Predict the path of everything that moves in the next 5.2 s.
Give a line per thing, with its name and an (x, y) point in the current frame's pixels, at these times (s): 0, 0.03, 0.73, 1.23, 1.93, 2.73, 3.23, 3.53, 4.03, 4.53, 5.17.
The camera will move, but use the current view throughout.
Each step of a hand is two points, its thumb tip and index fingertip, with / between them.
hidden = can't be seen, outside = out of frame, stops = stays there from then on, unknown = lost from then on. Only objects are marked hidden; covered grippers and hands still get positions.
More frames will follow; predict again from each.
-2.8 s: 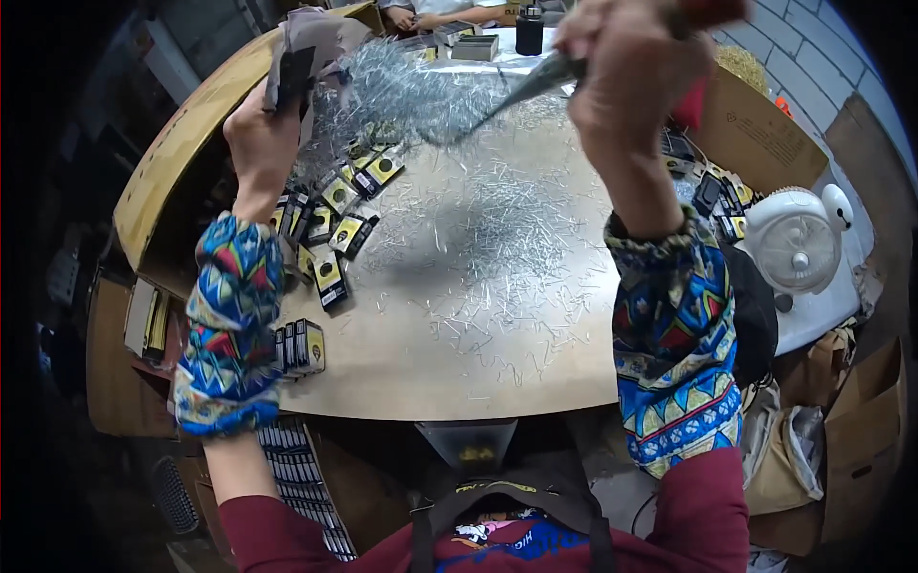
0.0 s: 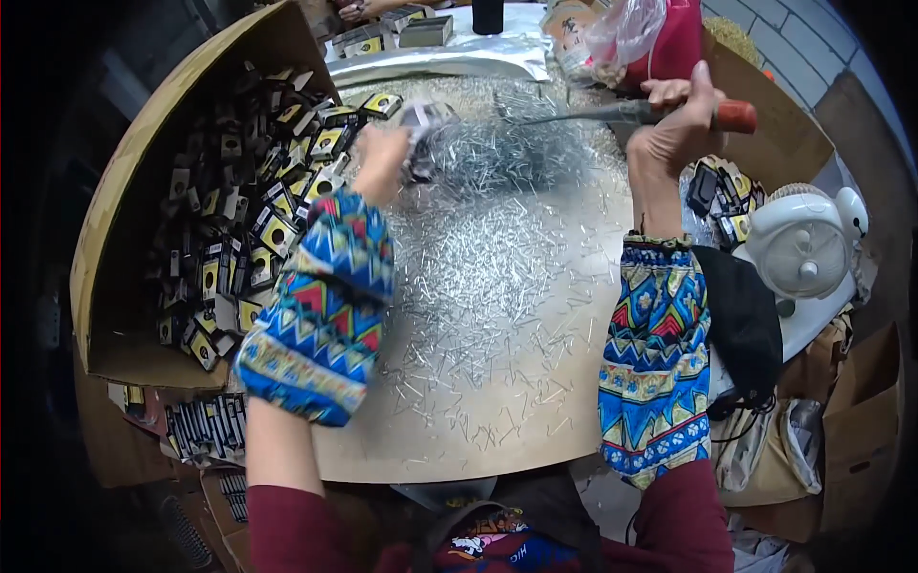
metal hook tool with red handle: (638, 113) (659, 133) (640, 183) stops
crumpled gray wrapper: (420, 136) (449, 126) (415, 142) stops
tangled clump of metal clips: (502, 155) (524, 154) (512, 147) stops
small black and yellow box: (273, 352) (273, 352) (273, 352) (268, 363) (282, 343) (297, 491) (337, 492) (387, 522) (466, 520) (467, 527) (463, 512)
small black and yellow box: (275, 432) (275, 432) (275, 432) (275, 432) (275, 432) (262, 416) (276, 396) stops
left hand: (421, 122)/(409, 125) (423, 138)/(414, 132) (432, 343)/(419, 297) (296, 324)/(289, 298) (292, 325)/(298, 305) (338, 467)/(332, 441) (352, 438)/(362, 420) (372, 485)/(382, 467) (463, 495)/(462, 485) (468, 503)/(468, 493) (491, 507)/(460, 488)
right hand: (721, 66)/(715, 87) (719, 87)/(715, 104) (472, 304)/(464, 274) (431, 377)/(418, 346) (443, 368)/(429, 335) (287, 413)/(259, 353) (471, 407)/(458, 372) (456, 403)/(444, 364) (426, 412)/(417, 370) (471, 492)/(444, 475) (489, 519)/(469, 511)

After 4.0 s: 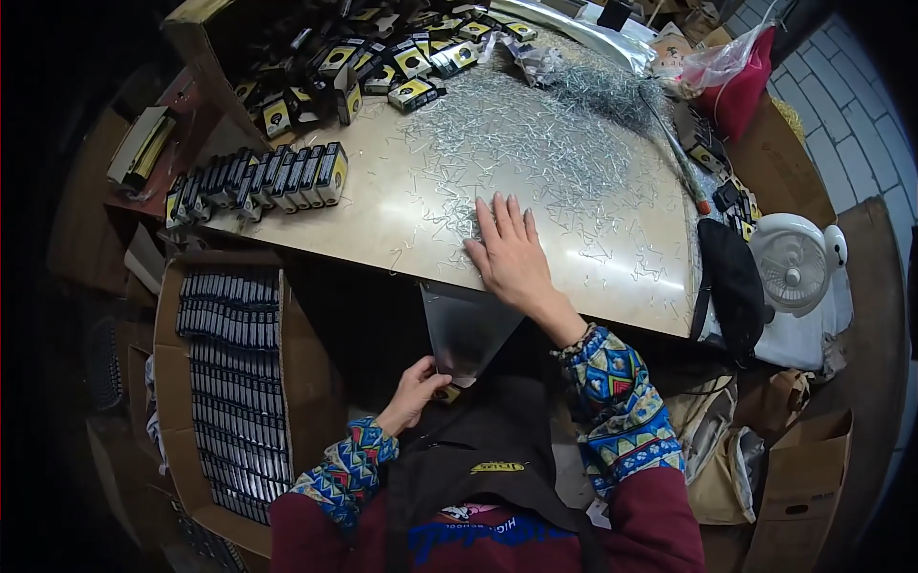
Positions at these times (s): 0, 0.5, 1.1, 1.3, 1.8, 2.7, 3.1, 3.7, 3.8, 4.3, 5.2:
small black and yellow box: (450, 390) (453, 399) (449, 386) (446, 392) (450, 361) (497, 259) (519, 231) (493, 230) (496, 233) (495, 259) (483, 297)
left hand: (445, 374)/(446, 365) (449, 383)/(451, 374) (468, 398)/(442, 368) (455, 406)/(433, 369) (467, 370)/(442, 318) (508, 285)/(478, 215) (507, 274)/(482, 196) (497, 259)/(476, 208) (499, 265)/(481, 208) (503, 291)/(474, 229) (497, 328)/(473, 257)
right hand: (468, 247)/(478, 206) (491, 331)/(475, 298) (470, 402)/(452, 386) (470, 388)/(451, 370) (474, 346)/(470, 334) (538, 243)/(537, 225) (561, 214)/(559, 213) (576, 193)/(571, 191) (553, 210)/(552, 198) (529, 238)/(526, 232) (525, 279)/(528, 259)

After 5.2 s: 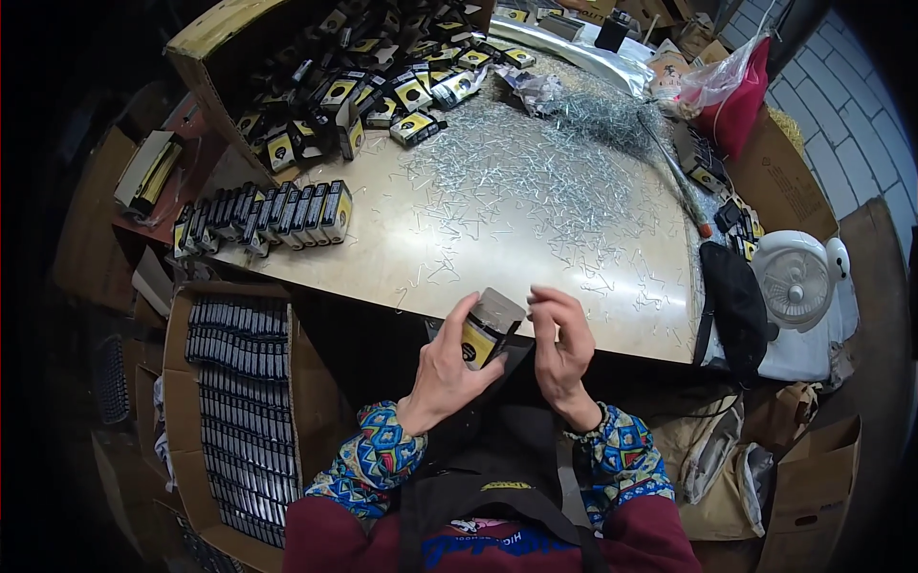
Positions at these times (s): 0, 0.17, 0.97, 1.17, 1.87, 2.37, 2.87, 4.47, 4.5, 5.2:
small black and yellow box: (486, 332) (492, 330) (487, 340) (486, 340) (481, 337) (482, 343) (491, 335) (353, 209) stops
small black and yellow box: (350, 133) (350, 133) (350, 133) (350, 133) (350, 133) (350, 133) (350, 133) (372, 333) (379, 346) (460, 427)
left hand: (501, 361)/(476, 294) (501, 358)/(474, 294) (498, 362)/(478, 311) (495, 362)/(475, 305) (496, 355)/(468, 304) (493, 349)/(471, 314) (502, 344)/(477, 302) (350, 295)/(366, 289) (353, 315)/(367, 307) (463, 411)/(461, 403)
right hand: (528, 315)/(530, 295) (500, 337)/(502, 312) (509, 327)/(511, 315) (502, 331)/(501, 324) (496, 343)/(491, 324) (491, 337)/(492, 321) (520, 323)/(517, 308) (550, 265)/(550, 242) (555, 260)/(557, 235) (486, 348)/(478, 315)

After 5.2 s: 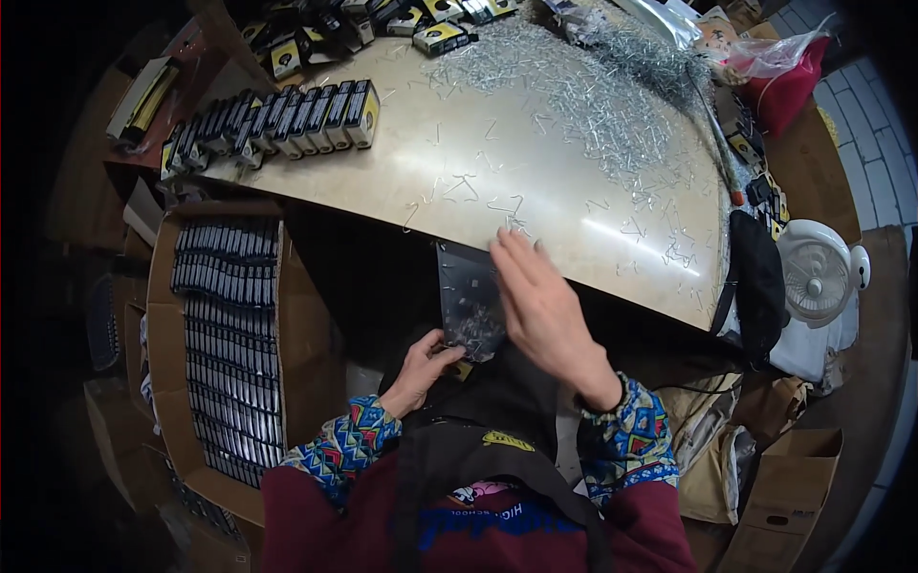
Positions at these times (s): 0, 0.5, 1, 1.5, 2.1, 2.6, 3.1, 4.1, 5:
small black and yellow box: (459, 367) (465, 356) (455, 356) (464, 336) (474, 293) (472, 293) (472, 293) (438, 137) (396, 130)
left hand: (465, 349)/(463, 341) (485, 363)/(453, 332) (468, 372)/(448, 338) (482, 356)/(453, 300) (487, 315)/(455, 264) (497, 315)/(462, 255) (491, 305)/(459, 259) (437, 149)/(431, 113) (413, 46)/(417, 38)
right hand: (502, 282)/(498, 244) (507, 311)/(487, 282) (475, 376)/(454, 351) (485, 321)/(480, 309) (485, 295)/(488, 268) (488, 303)/(488, 266) (485, 293)/(483, 271) (568, 214)/(572, 186) (579, 187)/(585, 164)

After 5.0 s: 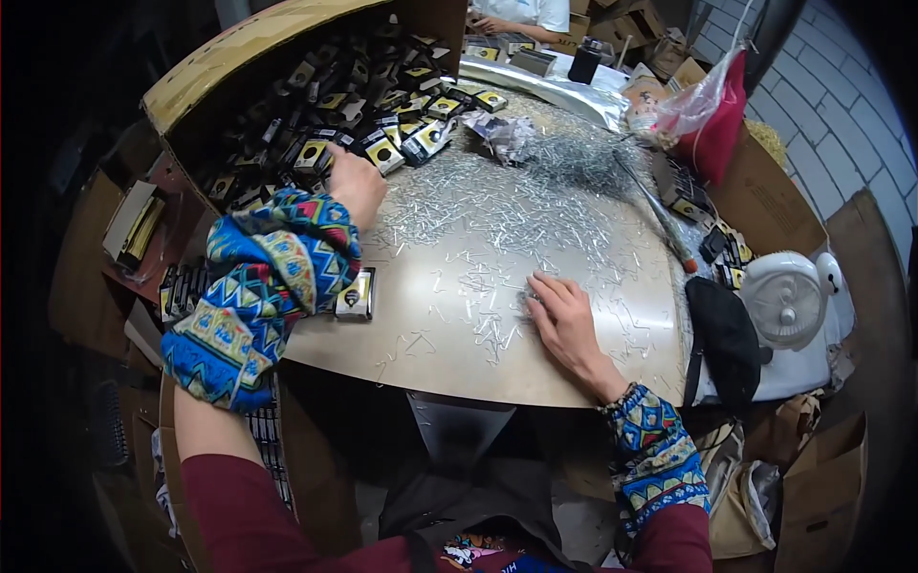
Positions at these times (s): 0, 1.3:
left hand: (356, 202)/(359, 191) (447, 470)/(454, 450)
right hand: (527, 310)/(529, 286) (468, 370)/(468, 333)

